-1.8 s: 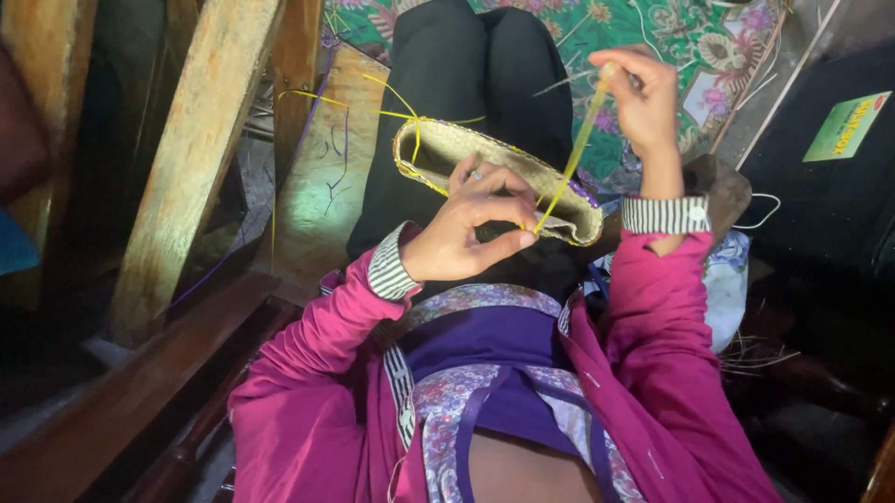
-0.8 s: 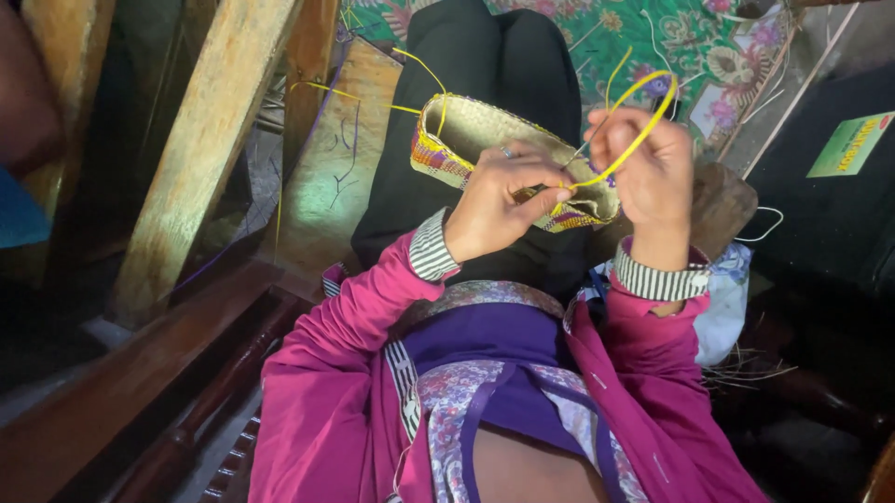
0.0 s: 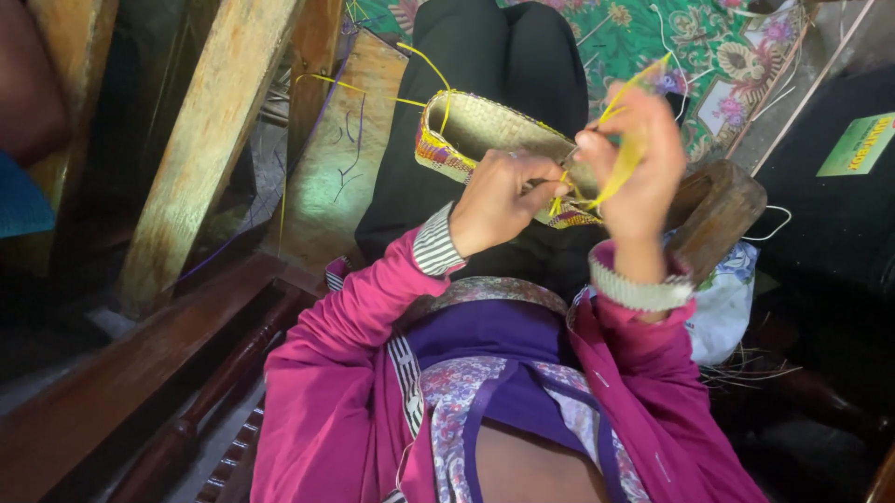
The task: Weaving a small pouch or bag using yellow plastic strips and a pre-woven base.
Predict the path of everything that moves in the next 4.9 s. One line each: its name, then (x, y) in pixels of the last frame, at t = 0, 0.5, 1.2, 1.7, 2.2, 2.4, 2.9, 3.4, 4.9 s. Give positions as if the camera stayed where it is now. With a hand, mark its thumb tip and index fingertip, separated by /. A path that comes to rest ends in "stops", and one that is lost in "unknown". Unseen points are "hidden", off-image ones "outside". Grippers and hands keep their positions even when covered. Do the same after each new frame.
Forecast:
multicolored woven pouch: (503, 154) (500, 152) (510, 154) (510, 148) (508, 154) (509, 156) (511, 157) (509, 162) (501, 184)
yellow plastic strip: (626, 156) (615, 177) (657, 152) (745, 212) (649, 191) (620, 177) (640, 187) (668, 234) (619, 350)
metal needle: (579, 145) (580, 146) (604, 161) (623, 172) (620, 175) (598, 191) (606, 189) (608, 193) (578, 229)
left hand: (562, 183)/(566, 187) (563, 184)/(562, 188) (549, 200)/(553, 191) (567, 196)/(557, 193) (556, 196)/(553, 195) (548, 209)/(552, 203) (549, 215)/(544, 212) (544, 228)/(543, 213) (526, 239)/(524, 241)
right hand: (581, 129)/(590, 126) (572, 147)/(587, 147) (613, 156)/(645, 144) (617, 170)/(635, 172) (583, 183)/(582, 184) (580, 185)/(581, 181) (612, 175)/(593, 178) (611, 185)/(610, 174) (576, 222)/(581, 230)

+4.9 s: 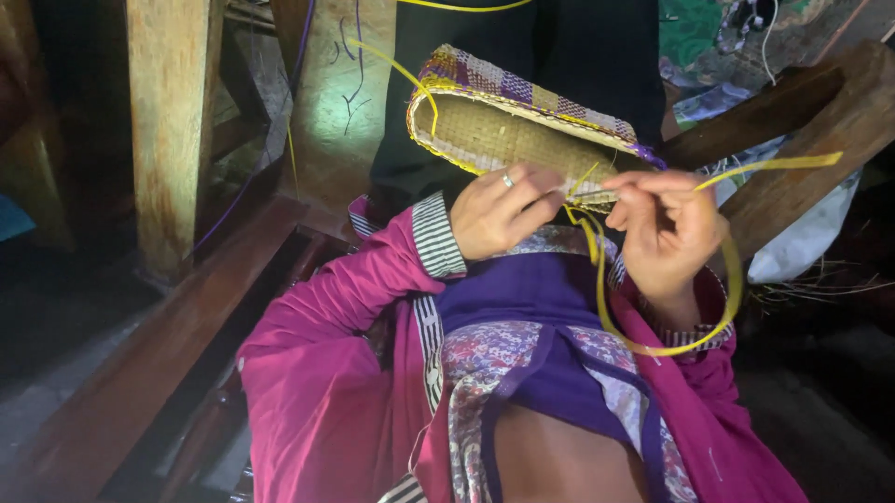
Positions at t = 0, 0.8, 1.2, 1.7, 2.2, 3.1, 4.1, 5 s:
multicolored woven pouch: (526, 129) (529, 107) (540, 85) (551, 71) (530, 122) (527, 118) (546, 125) (550, 123)
yellow plastic strip: (671, 349) (728, 193) (758, 139) (688, 32) (664, 26) (628, 44) (634, 48) (553, 71)
metal needle: (629, 189) (637, 116) (659, 99) (630, 32) (633, 37) (605, 37) (612, 55) (577, 181)
left hand: (558, 204)/(556, 202) (581, 165)/(586, 158) (602, 143)/(598, 130) (595, 122)/(588, 111) (576, 105)/(567, 108) (579, 142)/(579, 124) (608, 127)/(587, 119) (573, 152)/(588, 131)
right hand: (627, 179)/(633, 190) (625, 107)/(636, 108) (649, 83)/(658, 76) (616, 52)/(613, 31) (613, 41)/(628, 22) (586, 62)/(588, 50) (594, 61)/(592, 56) (569, 226)/(573, 229)

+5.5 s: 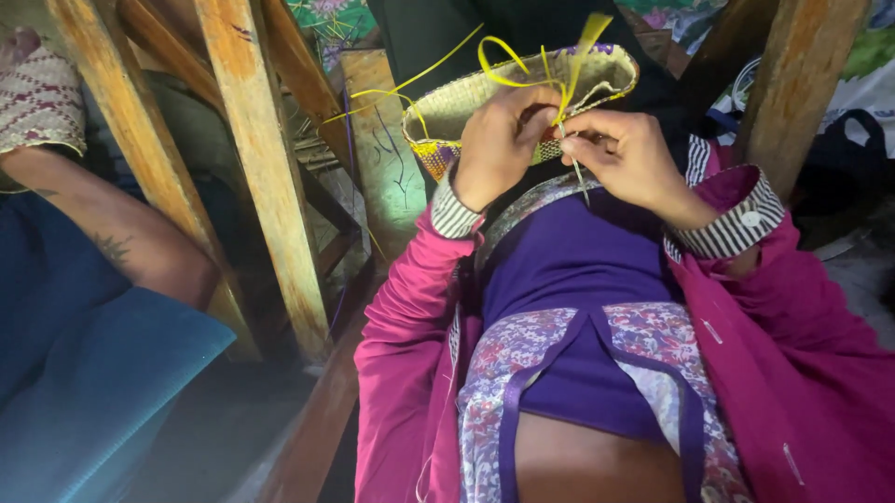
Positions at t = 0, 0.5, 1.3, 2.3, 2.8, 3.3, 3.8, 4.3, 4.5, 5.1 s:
yellow plastic strip: (524, 73) (552, 81) (547, 48) (549, 90) (560, 81) (536, 216) (566, 242) (568, 242) (570, 258) (590, 257)
metal needle: (578, 173) (585, 191) (598, 207) (598, 207) (595, 192) (604, 189) hidden hidden hidden hidden
left hand: (547, 111)/(561, 102) (553, 111)/(551, 100) (547, 119)/(531, 132) (553, 156)/(547, 94) (553, 132)/(549, 122) (545, 130)/(545, 107) (550, 126)/(544, 119) (548, 129)/(541, 101) (541, 120)/(538, 103) (545, 126)/(546, 100)
right hand: (563, 143)/(559, 137) (571, 174)/(548, 115) (561, 79)/(569, 89) (616, 115)/(611, 118) (567, 189)/(564, 189) (587, 193)/(591, 190) (560, 172)/(556, 171) (566, 159)/(560, 166) (562, 188)/(560, 188) (567, 124)/(563, 121)

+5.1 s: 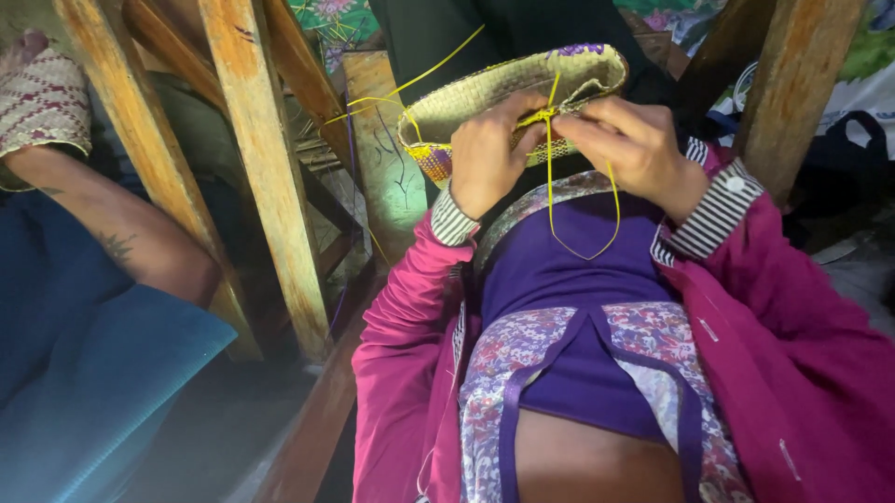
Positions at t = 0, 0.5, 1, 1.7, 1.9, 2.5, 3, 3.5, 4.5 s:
multicolored woven pouch: (513, 109) (513, 110) (513, 111) (512, 116) (505, 120) (516, 113) (525, 91) (528, 73) (525, 81)
yellow plastic strip: (587, 257) (587, 259) (563, 232) (635, 146) (612, 187) (618, 216) (580, 237) (561, 230) (552, 221)
left hand: (544, 127)/(544, 101) (545, 120)/(548, 105) (536, 116)/(539, 102) (539, 126)/(544, 110) (547, 116)/(527, 132) (548, 128)/(548, 127) (544, 102)/(546, 90) (503, 86)/(501, 56) (487, 86)/(495, 65)
right hand: (565, 125)/(560, 122) (556, 137)/(546, 146) (585, 118)/(561, 124) (592, 78)/(591, 79) (588, 93)/(587, 105) (570, 106)/(563, 129) (664, 147)/(626, 114) (687, 107)/(652, 117) (541, 127)/(539, 114)

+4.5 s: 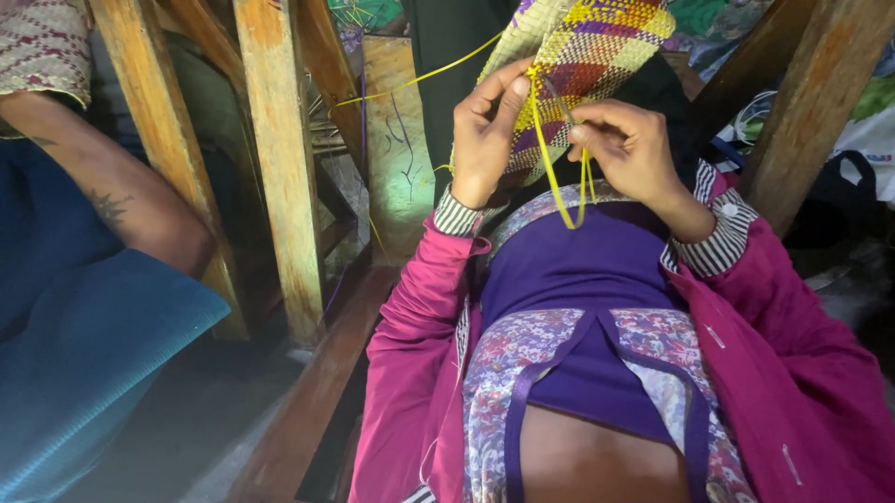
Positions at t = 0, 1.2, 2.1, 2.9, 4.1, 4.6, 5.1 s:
multicolored woven pouch: (562, 81) (562, 81) (561, 97) (564, 125) (565, 142) stops
yellow plastic strip: (571, 224) (583, 239) (656, 237) (635, 271) (639, 276) (637, 274) (690, 298)
metal needle: hidden (567, 95) hidden (618, 129) (635, 131) (643, 137) (667, 180)
left hand: (524, 82)/(533, 62) (551, 99)/(551, 71) (580, 155)/(591, 115) (577, 144)/(604, 121) (573, 120)/(604, 121) (571, 137)/(599, 133) (607, 189)/(609, 169)
right hand: (570, 130)/(569, 116) (577, 133)/(574, 133) (689, 106)/(685, 104) (609, 171)/(600, 176) (618, 163)/(607, 171) (614, 172)/(612, 170) (701, 175)/(699, 171)

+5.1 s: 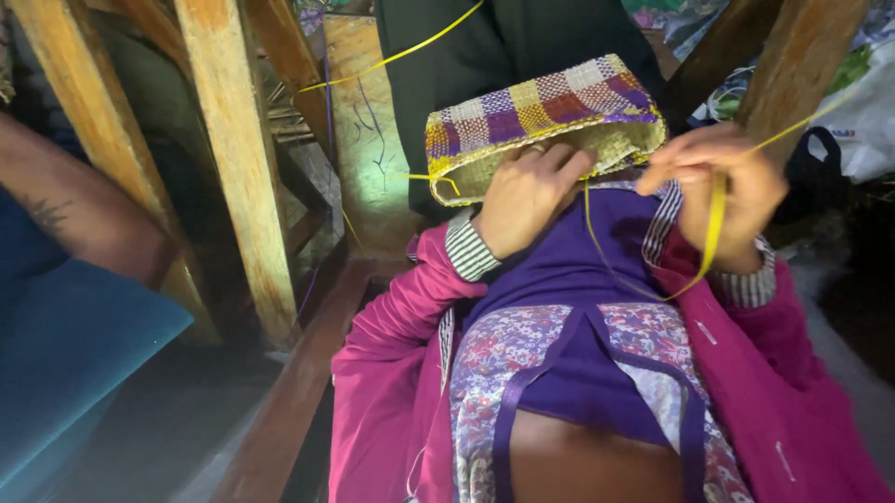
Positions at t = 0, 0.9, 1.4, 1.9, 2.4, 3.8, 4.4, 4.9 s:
multicolored woven pouch: (543, 126) (540, 105) (536, 94) (533, 97) (526, 96) (520, 77) (510, 83) (517, 76)
yellow plastic strip: (671, 293) (645, 252) (648, 234) (599, 215) (626, 232) (646, 31) (614, 105) (664, 102)
metal needle: (646, 170) (630, 135) (624, 121) hidden hidden (591, 22) (597, 31) (617, 11)
left hand: (585, 178)/(586, 157) (590, 178)/(589, 144) (574, 141)/(598, 123) (584, 144)/(577, 146) (573, 146)/(582, 136) (573, 95)/(574, 81) (580, 96)/(578, 84) (557, 104)/(557, 80)
right hand: (682, 166)/(678, 161) (623, 128)/(627, 137) (640, 107)/(635, 110) (628, 122)/(630, 123) (599, 119)/(606, 120) (582, 32)/(583, 17) (600, 34)/(602, 15) (613, 9)/outside

